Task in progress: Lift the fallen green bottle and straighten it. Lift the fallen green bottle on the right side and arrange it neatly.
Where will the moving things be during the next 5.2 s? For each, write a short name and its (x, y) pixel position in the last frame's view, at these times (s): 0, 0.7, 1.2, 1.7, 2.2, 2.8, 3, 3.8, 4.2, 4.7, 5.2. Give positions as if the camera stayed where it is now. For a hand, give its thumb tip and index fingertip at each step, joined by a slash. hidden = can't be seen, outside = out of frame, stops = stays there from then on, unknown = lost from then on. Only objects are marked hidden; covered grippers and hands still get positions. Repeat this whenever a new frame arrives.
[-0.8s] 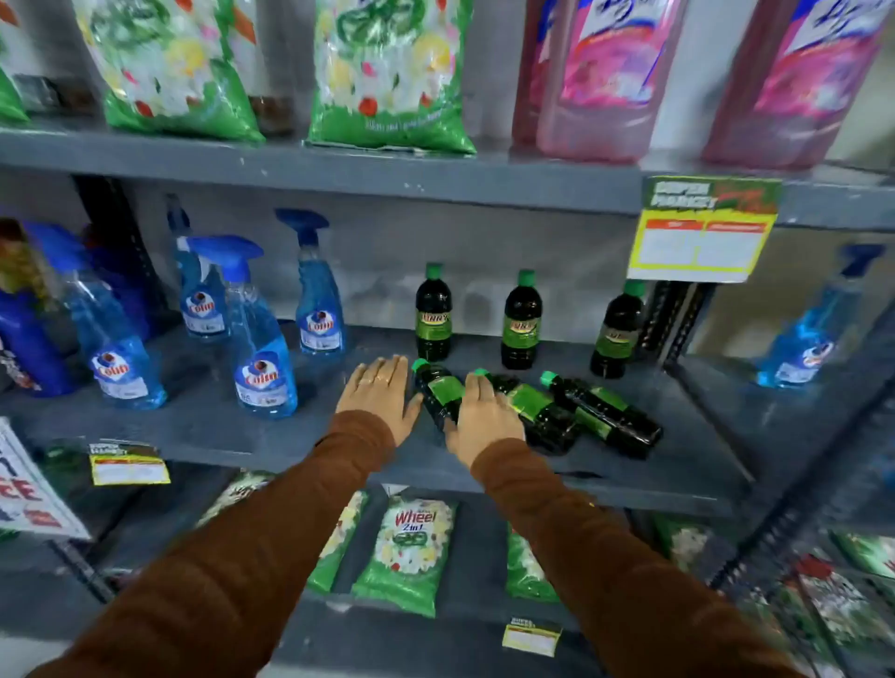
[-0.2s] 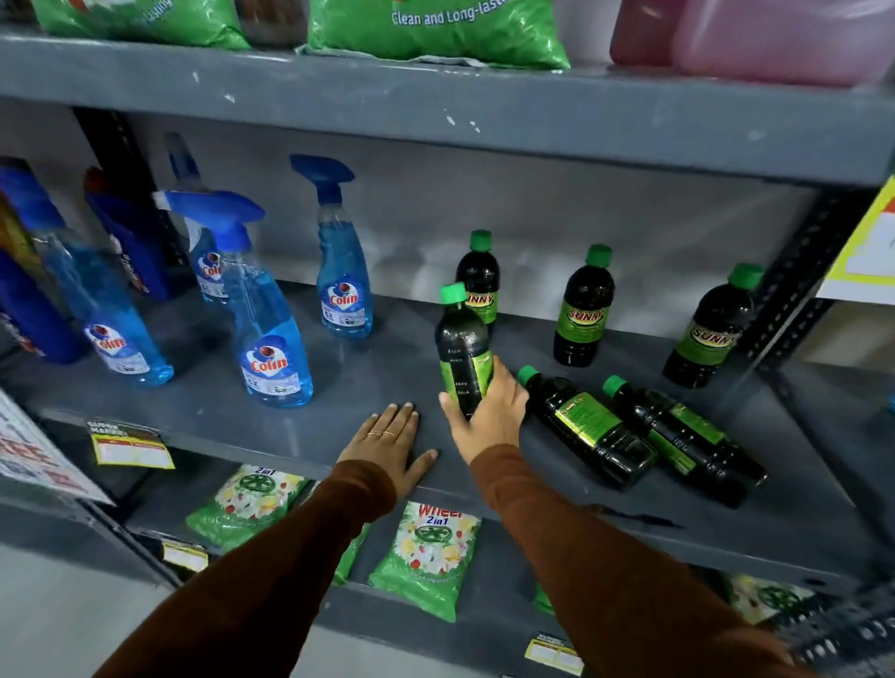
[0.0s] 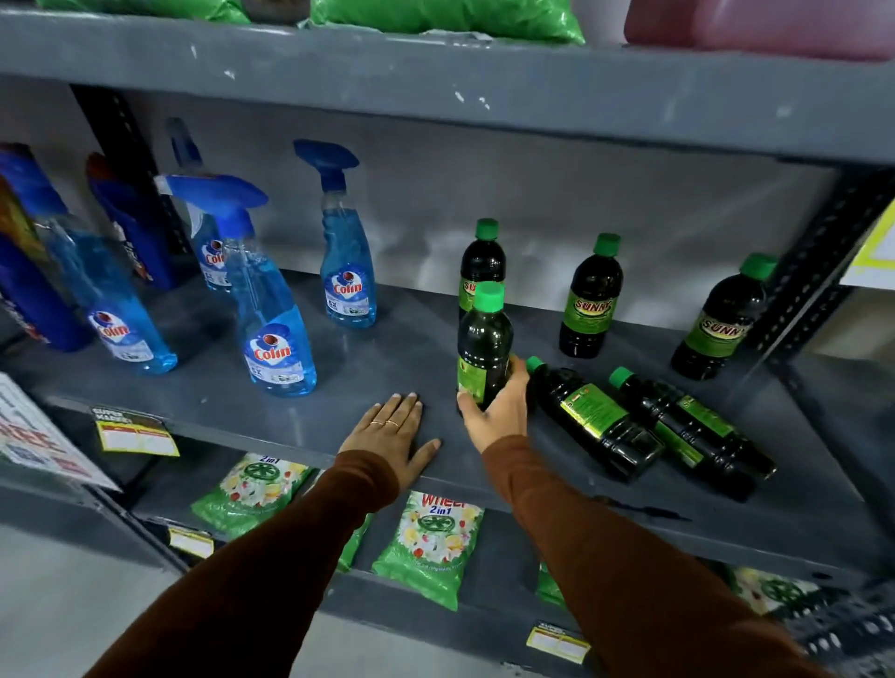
dark Sunny bottle with green cap: (484, 350) (486, 346) (478, 360) (458, 400) stops
dark Sunny bottle with green cap: (594, 417) (594, 417) (594, 417) (594, 417) (586, 410) (615, 389) (611, 387) (611, 406) (624, 432) stops
dark Sunny bottle with green cap: (695, 433) (695, 433) (695, 433) (695, 433) (695, 433) (695, 433) (695, 433) (695, 433) (695, 433) (693, 431) (729, 416)
left hand: (445, 441)/(420, 391) (443, 442)/(418, 392) (427, 456)/(395, 453) (430, 478)/(407, 419) (443, 494)/(407, 420) (460, 489)/(409, 417) (444, 483)/(407, 419) (463, 489)/(406, 419) (446, 481)/(406, 420) (461, 484)/(405, 419) (469, 496)/(406, 420)
right hand: (455, 394)/(500, 359) (449, 385)/(521, 345) (453, 406)/(483, 372) (434, 457)/(460, 412) (571, 456)/(599, 407) (568, 410)/(652, 400) (569, 421)/(654, 395) (575, 459)/(616, 420) (582, 490)/(624, 445) (680, 451)/(712, 403) (683, 441)/(771, 430)

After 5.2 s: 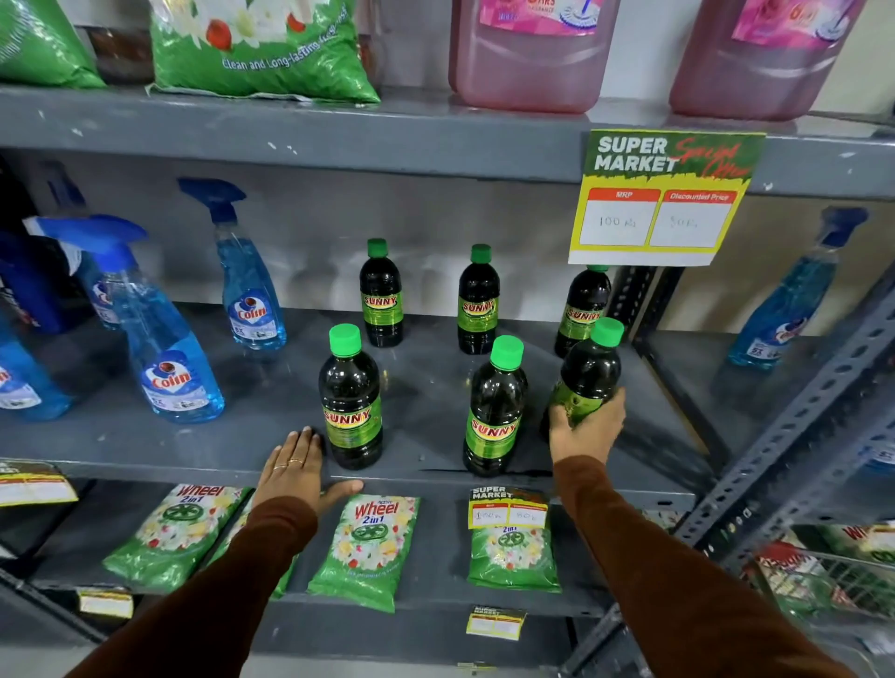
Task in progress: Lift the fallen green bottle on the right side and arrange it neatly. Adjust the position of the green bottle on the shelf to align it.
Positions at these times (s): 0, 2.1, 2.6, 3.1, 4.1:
dark Sunny bottle with green cap: (585, 383) (621, 416) stops
right hand: (551, 409)/(616, 390) (375, 423)/(378, 423) (373, 435)/(374, 429) (522, 448)/(525, 439) (651, 446)/(637, 444)

